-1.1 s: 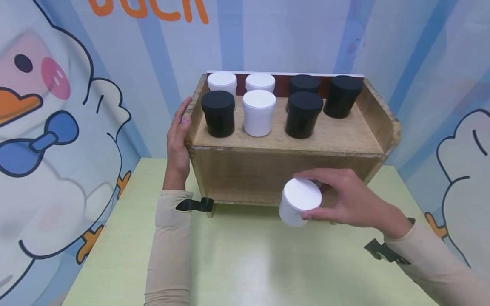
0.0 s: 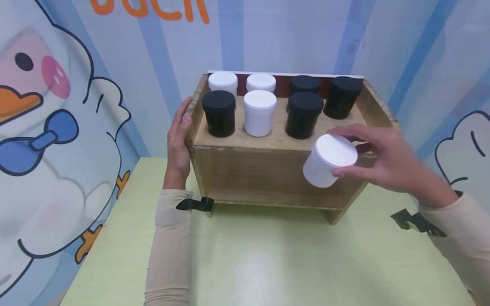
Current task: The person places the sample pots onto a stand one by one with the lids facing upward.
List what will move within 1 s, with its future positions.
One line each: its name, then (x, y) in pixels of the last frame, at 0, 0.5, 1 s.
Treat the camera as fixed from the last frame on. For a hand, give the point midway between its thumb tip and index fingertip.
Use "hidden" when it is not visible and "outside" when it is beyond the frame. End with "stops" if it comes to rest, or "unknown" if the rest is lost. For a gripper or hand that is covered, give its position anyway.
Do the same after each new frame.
white sample pot with lid: (329, 160) (344, 139) (353, 123)
right hand: (324, 156) (339, 136) (346, 119)

